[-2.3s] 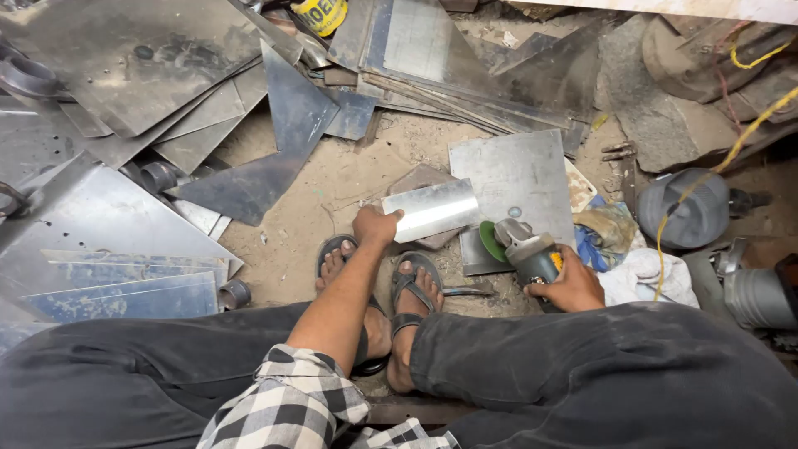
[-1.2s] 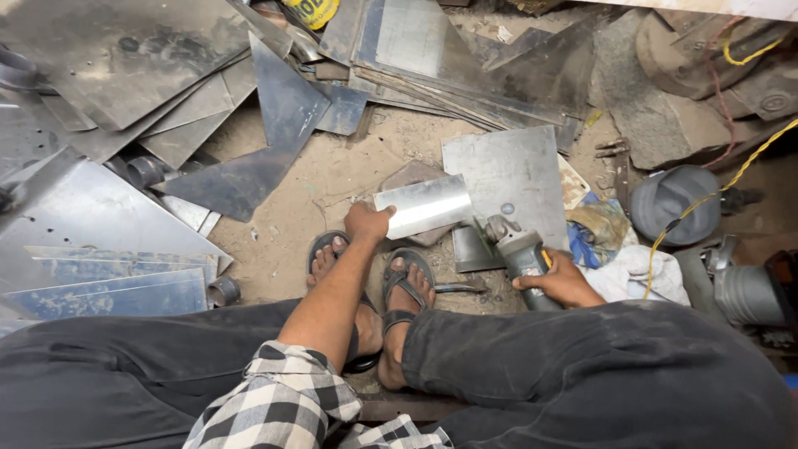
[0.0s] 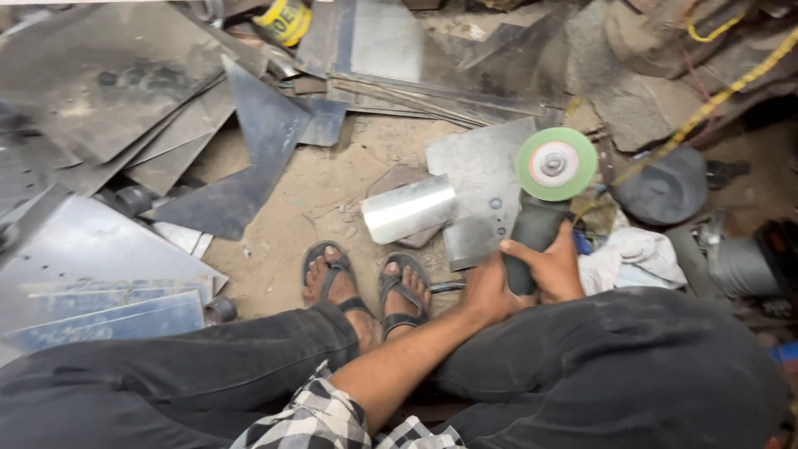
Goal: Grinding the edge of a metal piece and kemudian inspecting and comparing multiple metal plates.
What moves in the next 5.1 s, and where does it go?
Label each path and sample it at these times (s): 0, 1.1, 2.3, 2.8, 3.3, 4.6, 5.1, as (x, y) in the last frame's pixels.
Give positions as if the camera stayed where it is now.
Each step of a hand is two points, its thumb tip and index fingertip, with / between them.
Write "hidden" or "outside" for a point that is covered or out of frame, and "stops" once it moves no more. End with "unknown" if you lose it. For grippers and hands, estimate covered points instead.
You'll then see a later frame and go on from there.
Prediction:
angle grinder with green disc: (541, 215) (753, 356) (713, 314) stops
shiny silver plate with clipped corners: (409, 208) (435, 196) (449, 166) (448, 165) (428, 178) (452, 185) (422, 176)
left hand: (537, 301)/(509, 255) (406, 216)/(402, 175) (424, 183)/(427, 175) (419, 194)/(423, 184) (405, 207)/(409, 199) (429, 208)/(431, 200) (411, 196)/(411, 190)
right hand: (506, 243)/(537, 213) (704, 331)/(714, 327) unknown

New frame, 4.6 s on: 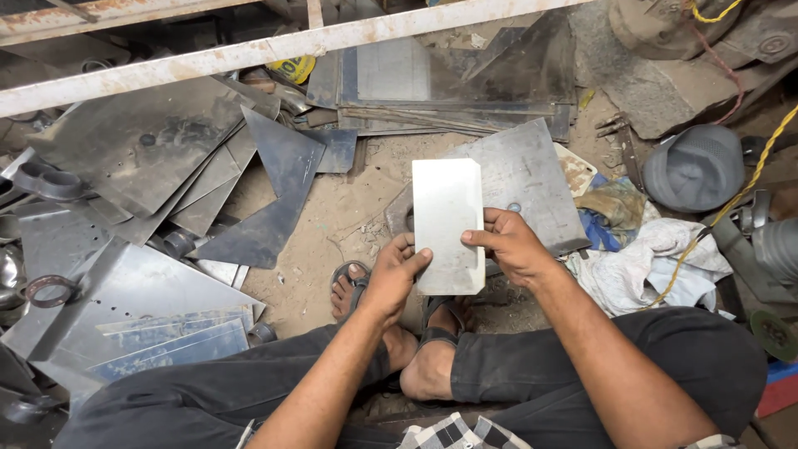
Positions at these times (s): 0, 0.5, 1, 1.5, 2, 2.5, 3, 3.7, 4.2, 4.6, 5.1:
shiny silver plate with clipped corners: (448, 226) (415, 220) (390, 226) (424, 206) (437, 209) (466, 189) (451, 200) (452, 218) (466, 222) (469, 214) (473, 204)
left hand: (429, 250)/(431, 240) (408, 240)/(409, 233) (399, 246)/(402, 235) (391, 239)/(399, 234) (412, 253)/(415, 241) (389, 242)/(403, 237) (398, 243)/(401, 238) (402, 251)/(408, 255) (445, 336)/(450, 336) (435, 389)/(440, 395) (327, 182)/(334, 130)
right hand: (464, 234)/(458, 220) (516, 183)/(518, 171) (440, 245)/(431, 242) (475, 211)/(469, 204) (460, 227)/(454, 228) (484, 208)/(483, 214) (471, 220)/(468, 225) (467, 228)/(468, 232) (478, 232)/(482, 235) (480, 231)/(482, 234) (486, 221)/(485, 222)

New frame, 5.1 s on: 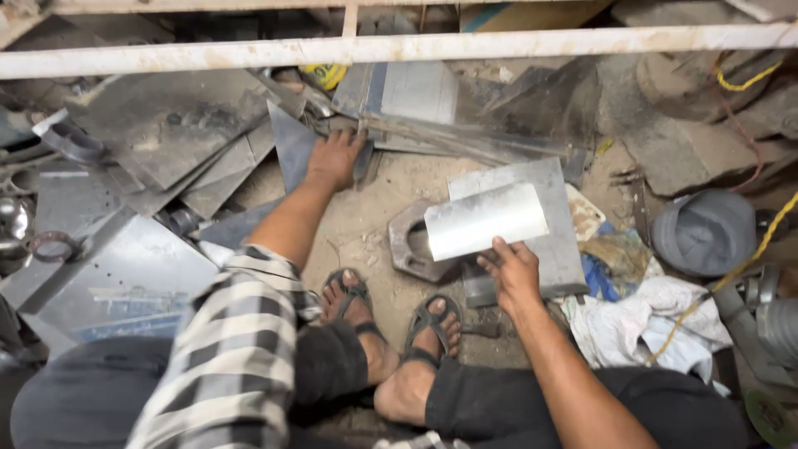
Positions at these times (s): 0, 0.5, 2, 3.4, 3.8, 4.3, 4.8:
shiny silver plate with clipped corners: (486, 221) (486, 219) (459, 204) (371, 269) (372, 274) (388, 271) (390, 275)
bluish scratched metal plate: (360, 157) (355, 144) (274, 280) hidden hidden (316, 238) (304, 310)
left hand: (348, 177)/(364, 129) (345, 163)/(362, 123) (267, 226)/(330, 213) (334, 219)/(384, 217) (337, 223)/(390, 224) (346, 228)/(403, 232) (355, 232)/(415, 242)
right hand: (496, 239)/(495, 241) (498, 236)/(497, 245) (484, 221)/(479, 223) (404, 290)/(389, 284) (404, 333)/(385, 272) (386, 353)/(376, 267) (385, 358)/(368, 271)

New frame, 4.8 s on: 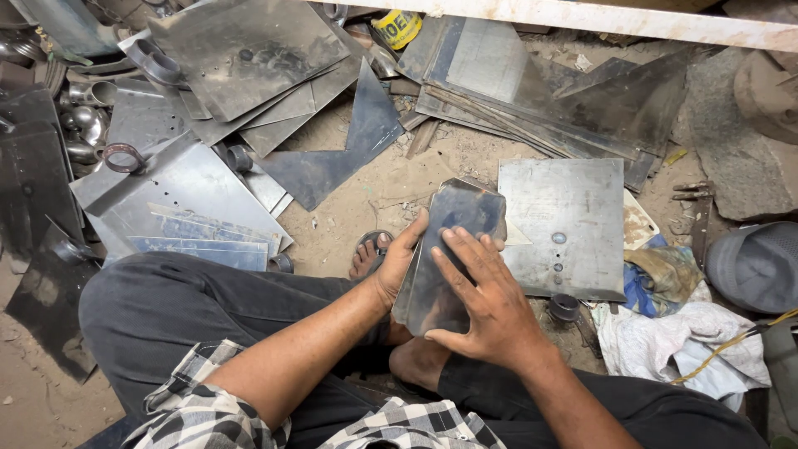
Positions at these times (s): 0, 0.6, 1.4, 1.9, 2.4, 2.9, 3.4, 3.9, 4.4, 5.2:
shiny silver plate with clipped corners: (451, 257) (453, 260) (448, 254) (444, 250) (442, 246) (444, 239) (448, 244) (458, 258) (461, 229) (464, 185)
bluish scratched metal plate: (411, 272) hidden hidden hidden hidden hidden (441, 244) (454, 257) (474, 251) (464, 253)
left hand: (423, 207)/(483, 229) (428, 212)/(495, 239) (422, 204)/(484, 215) (410, 195)/(476, 198) (411, 199)/(471, 207) (414, 198)/(477, 206) (431, 209)/(454, 198) (461, 226)/(453, 195) (457, 221)/(455, 193) (447, 223)/(450, 217)
right hand: (430, 339)/(433, 249) (427, 342)/(447, 240) (488, 271)/(546, 202) (514, 253)/(551, 208) (436, 329)/(459, 234) (432, 323)/(461, 239) (454, 295)/(475, 236) (455, 284)/(460, 247) (490, 278)/(467, 230) (480, 255)/(481, 233)

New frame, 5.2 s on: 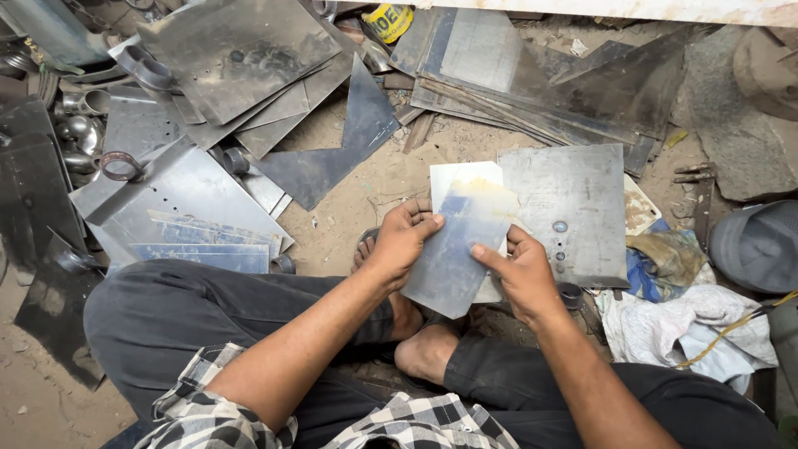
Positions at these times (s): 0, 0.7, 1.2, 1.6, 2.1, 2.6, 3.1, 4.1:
shiny silver plate with clipped corners: (456, 178) (449, 177) (448, 242) (446, 245) hidden hidden hidden hidden
bluish scratched metal plate: (460, 247) (471, 252) (498, 244) (478, 249) (481, 251) (473, 248) stops
left hand: (441, 218)/(445, 211) (440, 213)/(447, 214) (436, 211)/(448, 215) (446, 216)/(455, 218) (454, 223)/(466, 216) (452, 231)/(460, 214) (448, 225)/(456, 209) (449, 217)/(457, 219)
right hand: (475, 248)/(476, 226) (491, 236)/(486, 227) (521, 224)/(514, 219) (496, 234)/(491, 221) (500, 233)/(495, 220) (495, 235)/(488, 224) (493, 235)/(488, 230) (500, 234)/(489, 227)

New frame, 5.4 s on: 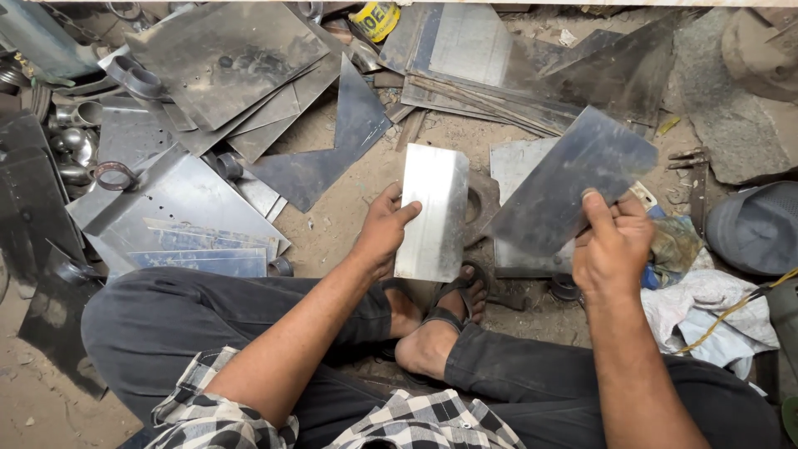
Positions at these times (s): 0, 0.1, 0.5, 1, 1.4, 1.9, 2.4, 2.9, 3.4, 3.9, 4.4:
bluish scratched metal plate: (574, 185) (558, 201) (476, 247) (468, 212) (481, 225) (487, 225) (498, 222) (499, 220) (499, 221) (530, 217) (586, 226)
left hand: (420, 203)/(420, 184) (420, 203)/(421, 187) (439, 231)/(439, 198) (434, 222)/(432, 188) (446, 232)/(445, 191) (422, 205)/(426, 183) (413, 198)/(417, 172) stops
right hand: (589, 194)/(594, 185) (574, 207)/(571, 207) (494, 268)/(479, 272) (540, 215)/(554, 180) (502, 231)/(500, 217) (514, 228)/(504, 219) (528, 218)/(514, 213) (530, 217)/(516, 211) (529, 217)/(517, 211) (556, 205)/(545, 213) (655, 216)/(537, 183)

